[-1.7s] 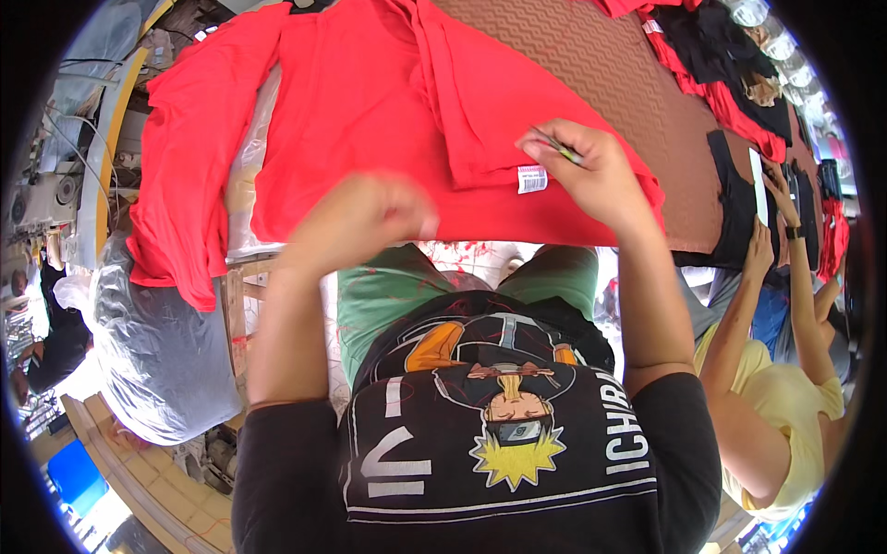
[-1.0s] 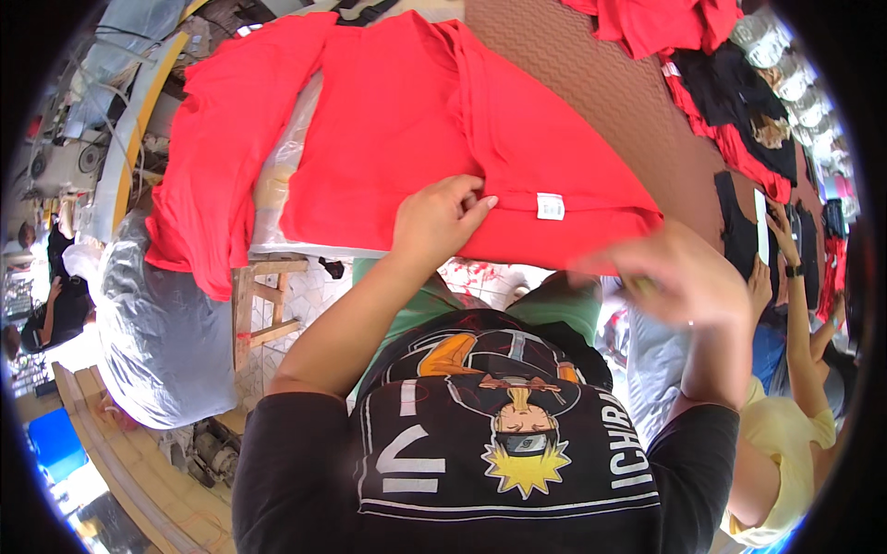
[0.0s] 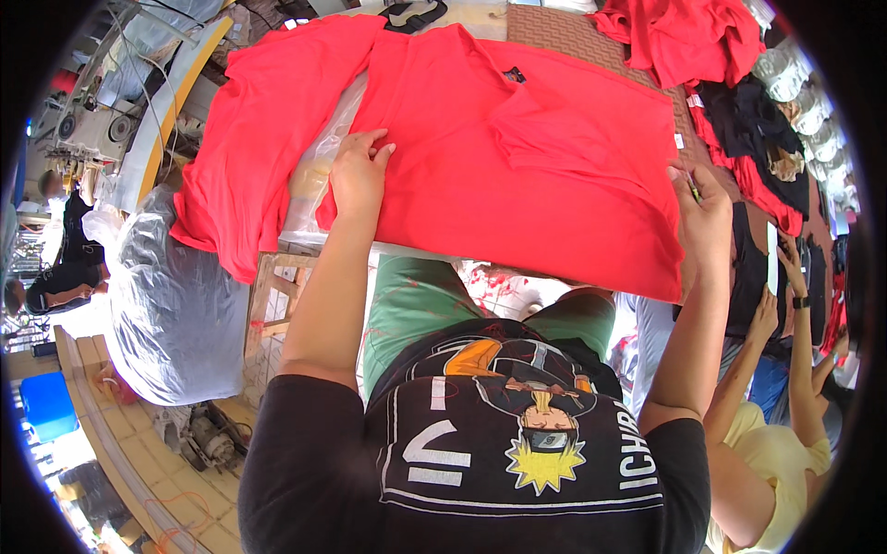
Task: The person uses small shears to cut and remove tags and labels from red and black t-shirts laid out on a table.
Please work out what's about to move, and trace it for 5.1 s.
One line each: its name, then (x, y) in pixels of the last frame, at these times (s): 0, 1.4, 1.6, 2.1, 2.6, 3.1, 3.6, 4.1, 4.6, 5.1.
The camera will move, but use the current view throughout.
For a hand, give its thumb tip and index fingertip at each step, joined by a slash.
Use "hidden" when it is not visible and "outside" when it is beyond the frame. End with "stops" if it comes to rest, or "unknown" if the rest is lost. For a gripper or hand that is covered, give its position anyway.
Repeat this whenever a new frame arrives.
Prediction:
red t-shirt: (506, 159) (524, 166) (522, 162) (432, 205) (176, 75) (257, 127) stops
red t-shirt with logo patch: (682, 35) (682, 35) (682, 35) (682, 35) (682, 35) (682, 35) (682, 35) outside (589, 23) (533, 151)
small thread snips: (693, 187) (692, 236) (668, 259) (630, 116) outside (602, 151) (671, 104) outside (744, 24) (703, 155)
left hand: (389, 146)/(383, 136) (373, 157)/(352, 133) (363, 183)/(336, 159) (151, 159)/(174, 125) (90, 249)/(93, 227) (276, 181)/(221, 170) (483, 208)/(487, 179) (478, 208)/(478, 176) (435, 21)/outside (540, 294)/(553, 272)
right hand: (671, 170)/(673, 165) (672, 233)/(679, 234) (643, 259)/(655, 268) (834, 188)/(816, 150) outside (584, 152)/(580, 152) (652, 95)/(651, 87) outside (715, 6)/outside (682, 151)/(673, 141)

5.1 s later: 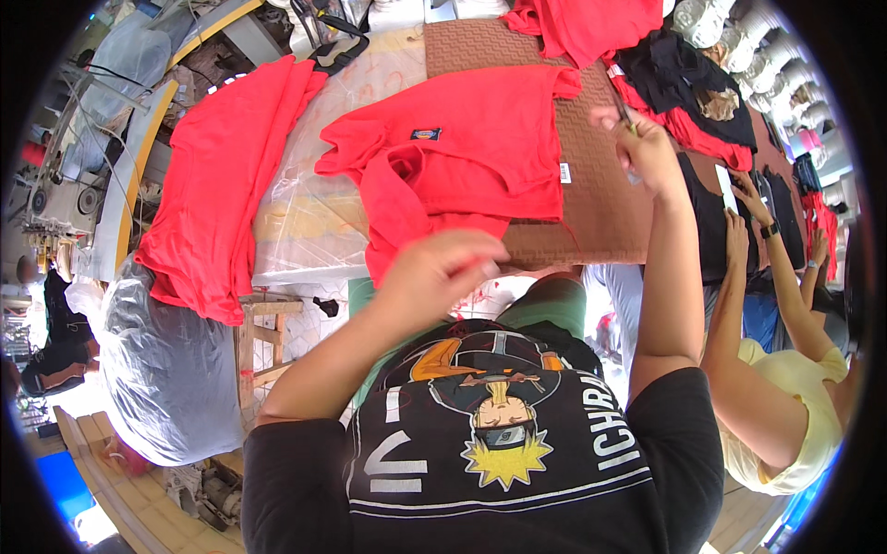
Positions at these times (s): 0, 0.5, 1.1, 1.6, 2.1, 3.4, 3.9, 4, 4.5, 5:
red t-shirt with logo patch: (457, 152) (467, 154) (387, 81) (397, 113) (460, 83) (478, 162) (441, 155) (441, 155) (438, 158) (432, 171)
small thread snips: (625, 116) (585, 76) hidden hidden hidden (659, 167) (578, 190) (552, 199) (528, 213) (520, 219)
left hand: (492, 279)/(500, 257) (434, 165)/(408, 100) unknown
right hand: (603, 119)/(594, 112) (561, 83)/(557, 62) unknown

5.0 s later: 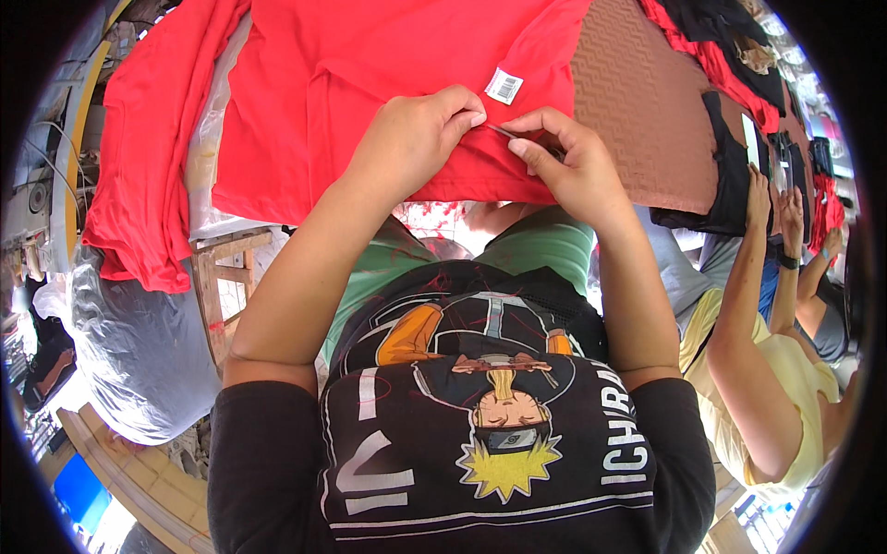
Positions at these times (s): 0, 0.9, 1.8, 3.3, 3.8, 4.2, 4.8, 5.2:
small thread snips: (516, 138) (516, 132) (531, 155) (574, 156) (541, 136) (533, 154) (525, 156) (524, 156)
left hand: (475, 120)/(470, 112) (452, 142)/(455, 122) (387, 181)/(393, 200) (503, 142)/(502, 148) (492, 142)/(492, 123) (489, 126)/(487, 119) (494, 120)/(490, 116) (496, 122)/(490, 116)
right hand: (512, 147)/(510, 132) (500, 140)/(497, 122) (520, 165)/(522, 135) (558, 158)/(561, 141) (534, 146)/(534, 127) (529, 160)/(527, 145) stops

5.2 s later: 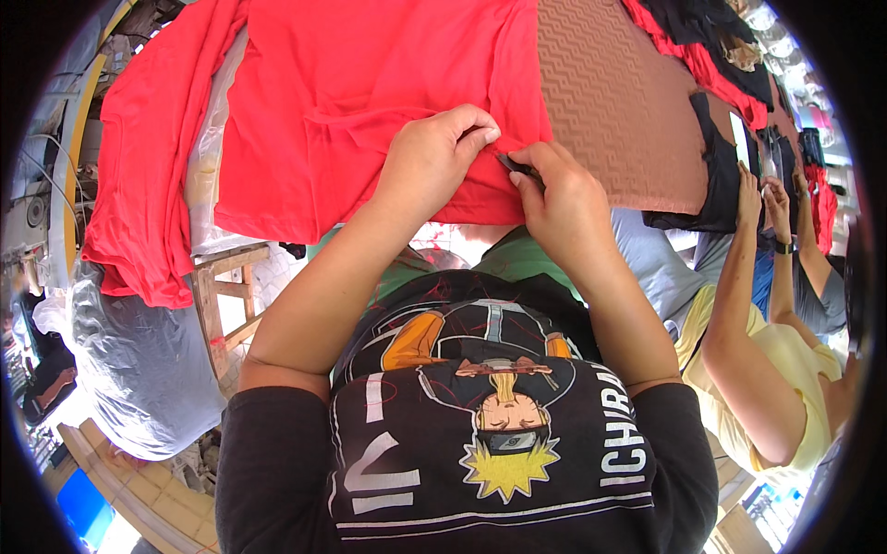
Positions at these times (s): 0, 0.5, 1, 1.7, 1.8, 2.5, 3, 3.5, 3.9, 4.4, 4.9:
red t-shirt with logo patch: (385, 90) (383, 82) (389, 74) (380, 75) (424, 83) (470, 63) (466, 91) (469, 83) (467, 73) (459, 78) (459, 75)
small thread snips: (518, 166) (523, 165) (551, 136) (582, 104) (734, 118) (693, 97) (634, 136) (628, 138) (641, 129) (538, 110) (462, 142)
left hand: (490, 134)/(485, 129) (482, 123)/(480, 126) (405, 227)/(406, 217) (359, 151)/(331, 96) (363, 153)/(354, 103) (330, 200)/(339, 177) (474, 166)/(474, 138) (473, 152)/(467, 140) (394, 188)/(405, 167) (424, 148)/(423, 117) (417, 137)/(413, 130)
right hand: (519, 175)/(522, 163) (521, 173)/(522, 159) (536, 148)/(541, 129) (552, 89)/(558, 77) (698, 89)/(701, 73) (657, 85)/(654, 56) (627, 133)/(621, 108) (620, 135)/(617, 111) (630, 129)/(625, 111) (514, 118)/(527, 94) (459, 152)/(454, 134)

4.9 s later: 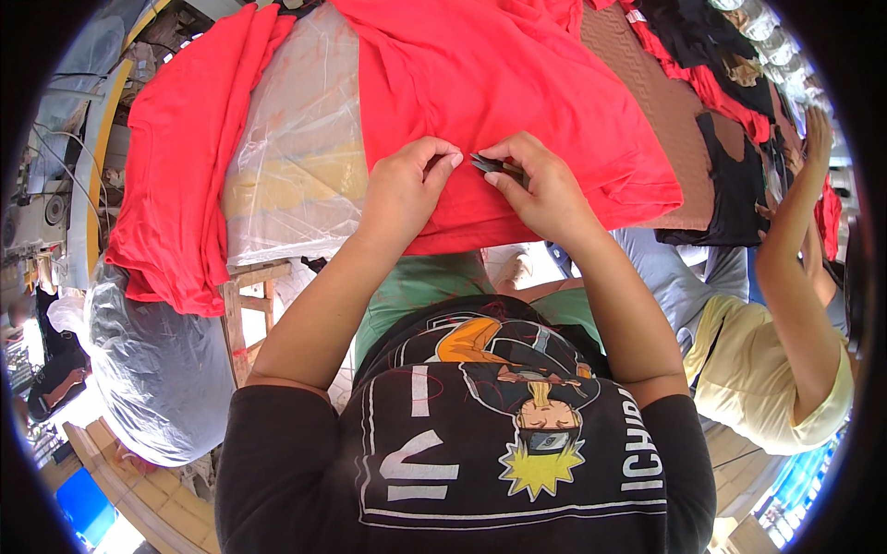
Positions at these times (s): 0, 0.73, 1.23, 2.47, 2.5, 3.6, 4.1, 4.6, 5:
red t-shirt with logo patch: (492, 104) (502, 111) (500, 109) (508, 106) (509, 105) (514, 116) stops
small thread snips: (496, 166) (513, 176) (500, 182) (631, 137) (628, 131) (511, 179) (510, 171) (504, 185) (515, 176)
left hand: (454, 161)/(449, 154) (458, 202)/(460, 190) (455, 189)/(458, 182) (398, 151)/(396, 140) (398, 146)/(392, 133) (438, 162)/(446, 162) (458, 229)/(467, 227) (452, 178)/(454, 175) (424, 256)/(433, 243)
right hand: (493, 175)/(489, 159) (507, 182)/(502, 167) (500, 194)/(496, 172) (612, 138)/(621, 141) (611, 132)/(622, 130) (506, 188)/(500, 166) (502, 183)/(501, 159) (502, 195)/(495, 178) (509, 190)/(503, 168)

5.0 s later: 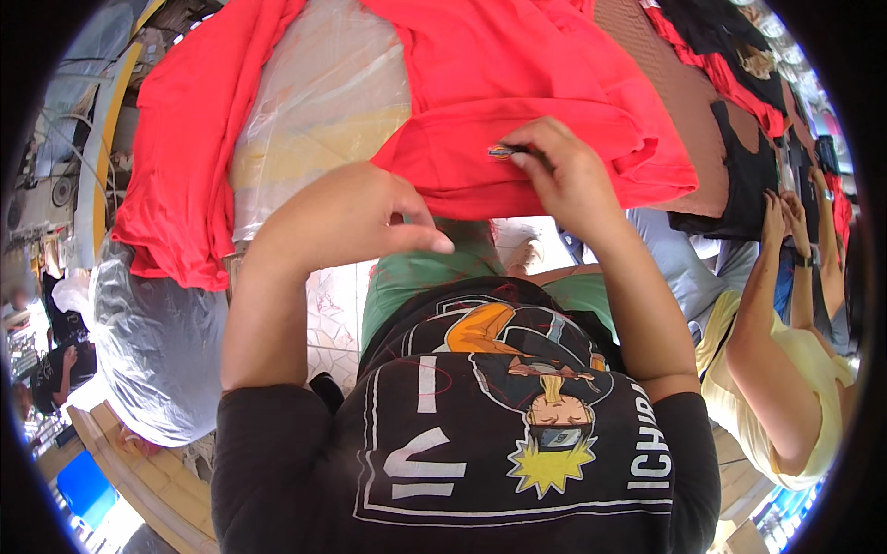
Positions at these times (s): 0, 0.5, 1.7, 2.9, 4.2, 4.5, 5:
red t-shirt with logo patch: (527, 90) (527, 90) (394, 36) (464, 12) (484, 89) stops
small thread snips: (523, 150) (536, 148) outside (689, 100) (629, 168) (630, 177) (645, 194)
left hand: (429, 230)/(438, 217) (370, 283)/(369, 272) (453, 204)/(433, 144) (215, 124)/(232, 120) (567, 236)/(564, 213) (571, 185)/(577, 169) (561, 225)/(551, 202)
right hand: (517, 164)/(511, 142) (526, 157)/(525, 133) outside (661, 91)/(665, 104) (610, 165)/(615, 160) (612, 173)/(617, 168) (626, 192)/(638, 172)

